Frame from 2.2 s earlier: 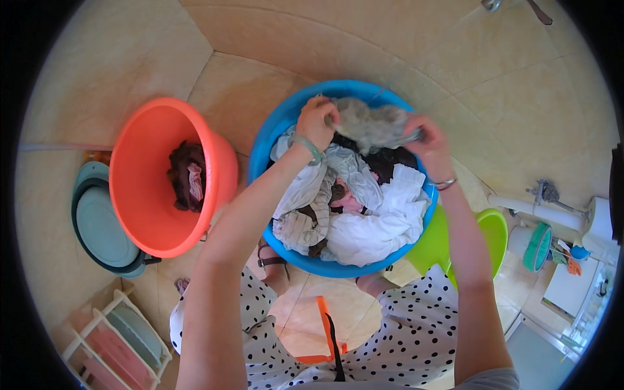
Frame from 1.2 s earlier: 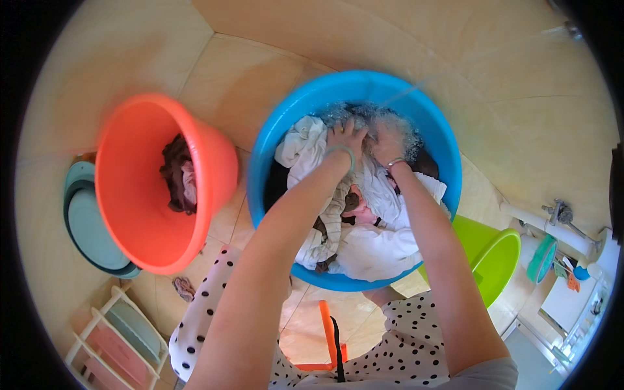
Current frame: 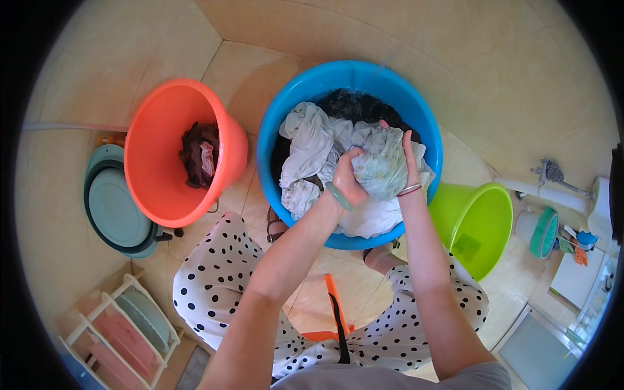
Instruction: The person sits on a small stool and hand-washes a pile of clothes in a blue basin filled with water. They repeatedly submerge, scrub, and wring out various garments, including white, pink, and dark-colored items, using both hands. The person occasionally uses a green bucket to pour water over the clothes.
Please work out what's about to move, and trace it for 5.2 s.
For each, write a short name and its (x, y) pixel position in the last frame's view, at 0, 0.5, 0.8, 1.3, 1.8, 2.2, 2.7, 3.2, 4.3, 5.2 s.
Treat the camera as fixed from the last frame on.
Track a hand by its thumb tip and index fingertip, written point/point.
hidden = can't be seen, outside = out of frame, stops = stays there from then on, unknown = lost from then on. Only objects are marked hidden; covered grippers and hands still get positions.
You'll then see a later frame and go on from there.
pale gray-green patterned garment: (379, 162) (372, 157) (374, 150) (378, 158) (388, 146) (391, 144) (402, 153) (384, 166) (376, 138) (434, 200)
left hand: (365, 145)/(383, 145) (392, 181)/(360, 150) (381, 168)/(362, 153) (374, 132)/(397, 141) (359, 135)/(377, 144) (379, 123)/(364, 108) (407, 169)/(419, 167) (394, 221)/(399, 213) (355, 120)/(348, 112) (467, 194)/(457, 174)
right hand: (401, 133)/(382, 123) (370, 145)/(373, 139) (371, 132)/(374, 127) (424, 126)/(387, 109) (404, 127)/(416, 107) (410, 130)/(403, 120) (404, 133)/(387, 120) (367, 129)/(361, 138) (408, 109)/(399, 110) (435, 133)/(424, 108)

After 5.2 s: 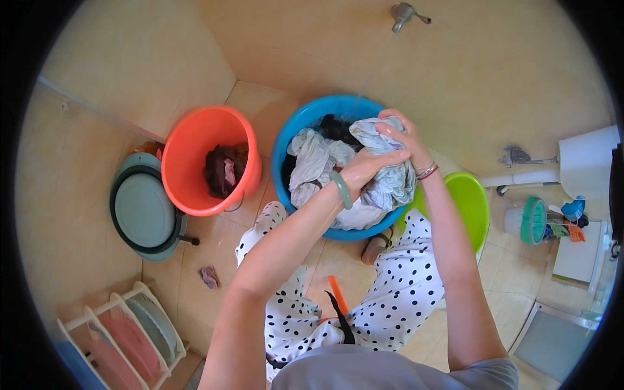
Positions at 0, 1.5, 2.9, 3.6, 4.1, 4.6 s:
pale gray-green patterned garment: (388, 164) (408, 157) (434, 216) hidden hidden hidden
small black garment: (335, 128) (335, 128) (335, 128) (360, 140) (347, 119) (342, 132)
left hand: (404, 152)/(403, 149) (401, 147)/(403, 131) (362, 160)/(361, 155) (327, 152)/(329, 145) (328, 119)/(333, 123) (332, 122)/(334, 124)
right hand: (382, 125)/(378, 115) (431, 148)/(430, 139) (437, 176)/(434, 171) (358, 133)/(364, 135) (367, 116)/(369, 116) (346, 134)/(353, 132)

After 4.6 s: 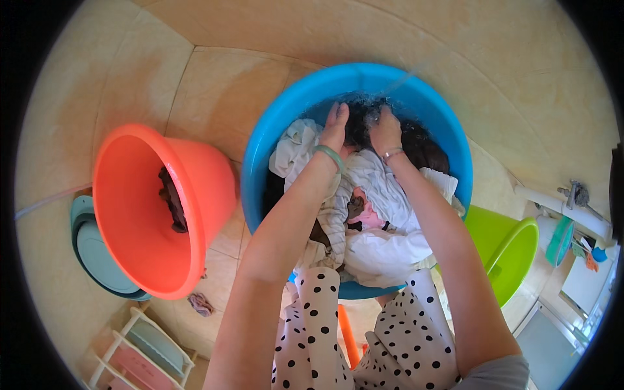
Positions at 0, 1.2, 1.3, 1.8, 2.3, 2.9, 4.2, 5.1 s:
small black garment: (360, 123) (360, 123) (353, 127) (384, 142) (366, 157) (376, 176) (538, 290) (495, 274)
off-white garment: (297, 148) (297, 148) (297, 148) (297, 148) (297, 148) (297, 148) (297, 148) (318, 158)
left hand: (343, 105)/(345, 104) (347, 122)/(339, 123) (341, 119)/(348, 121) (379, 136)/(392, 136) (338, 128)/(358, 117) (359, 130)/(375, 142) (545, 241)/(537, 219) (310, 186)/(296, 173)
right hand: (365, 121)/(376, 117) (377, 115)/(381, 116) (368, 119)/(374, 122) (409, 111)/(383, 105) (381, 152)/(376, 131) (371, 145)/(378, 156) (538, 251)/(536, 232) (428, 218)/(433, 196)

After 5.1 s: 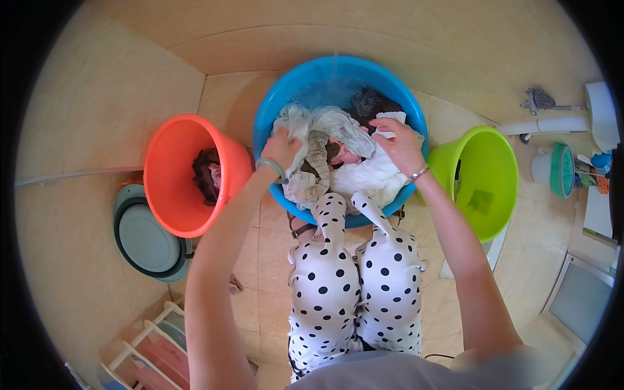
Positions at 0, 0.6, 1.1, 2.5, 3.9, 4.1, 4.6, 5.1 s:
off-white garment: (302, 129) (291, 71) (308, 102) (309, 95) (299, 97) (297, 93) (304, 106) (317, 111)
left hand: (296, 141)/(287, 138) (233, 25)/(257, 17) (306, 122)/(282, 101) (315, 99)/(330, 95) (300, 93)/(312, 88) (304, 92)/(319, 85) (302, 101)/(307, 101) (307, 108)/(303, 107)
right hand: (375, 137)/(375, 121) (348, 101)/(347, 90) (334, 111)/(337, 82) (291, 142)/(296, 133) (307, 136)/(301, 132) (294, 142)/(288, 134) (312, 99)/(315, 98) (336, 114)/(338, 101)

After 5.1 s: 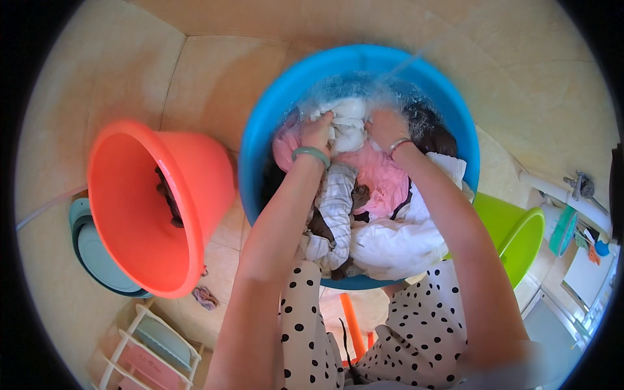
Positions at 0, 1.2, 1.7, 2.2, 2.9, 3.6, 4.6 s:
off-white garment: (346, 123) (350, 145) (339, 123) (341, 124) (353, 138) (347, 118) (354, 129)
left hand: (328, 108)/(320, 102) (333, 117)/(347, 115) (330, 116)/(321, 106) (325, 92)/(349, 92) (328, 107)/(335, 105) stops
right hand: (364, 121)/(369, 103) (363, 107)/(366, 106) (357, 115)/(363, 100) (319, 190)/(320, 181) (358, 102)/(361, 103) (362, 102)/(367, 94) (368, 95)/(373, 96)

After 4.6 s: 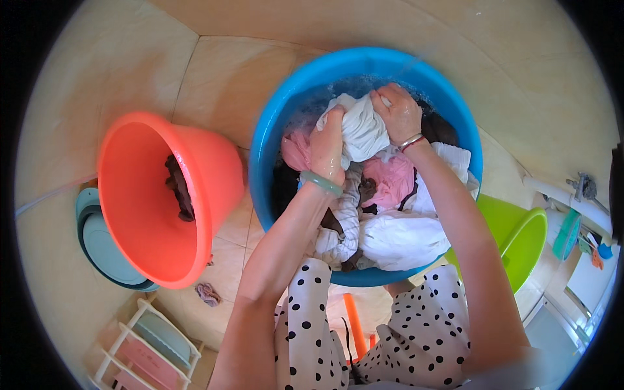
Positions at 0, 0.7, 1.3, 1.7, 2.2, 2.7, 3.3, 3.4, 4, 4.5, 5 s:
off-white garment: (359, 127) (348, 118) (364, 121) (352, 119) (342, 112) (375, 134) (409, 171) (399, 168) (401, 163) (409, 196) (405, 194)
left hand: (334, 103)/(344, 103) (332, 96)/(345, 102) (338, 103)/(364, 108) (324, 103)/(322, 100) (336, 114)/(325, 105) (329, 104)/(354, 106) (376, 154)/(406, 142) (370, 150)/(397, 140) (390, 146)/(373, 132) (422, 220)/(434, 211) (424, 240)/(426, 239)
right hand: (372, 94)/(377, 96) (361, 108)/(362, 102) (312, 158)/(321, 158) (374, 95)/(386, 88) (366, 108)/(370, 102) (400, 160)/(424, 134) (424, 128)/(403, 118) (433, 127)/(413, 119) (444, 142)/(427, 133) (420, 137)/(389, 127) (365, 155)/(358, 156)

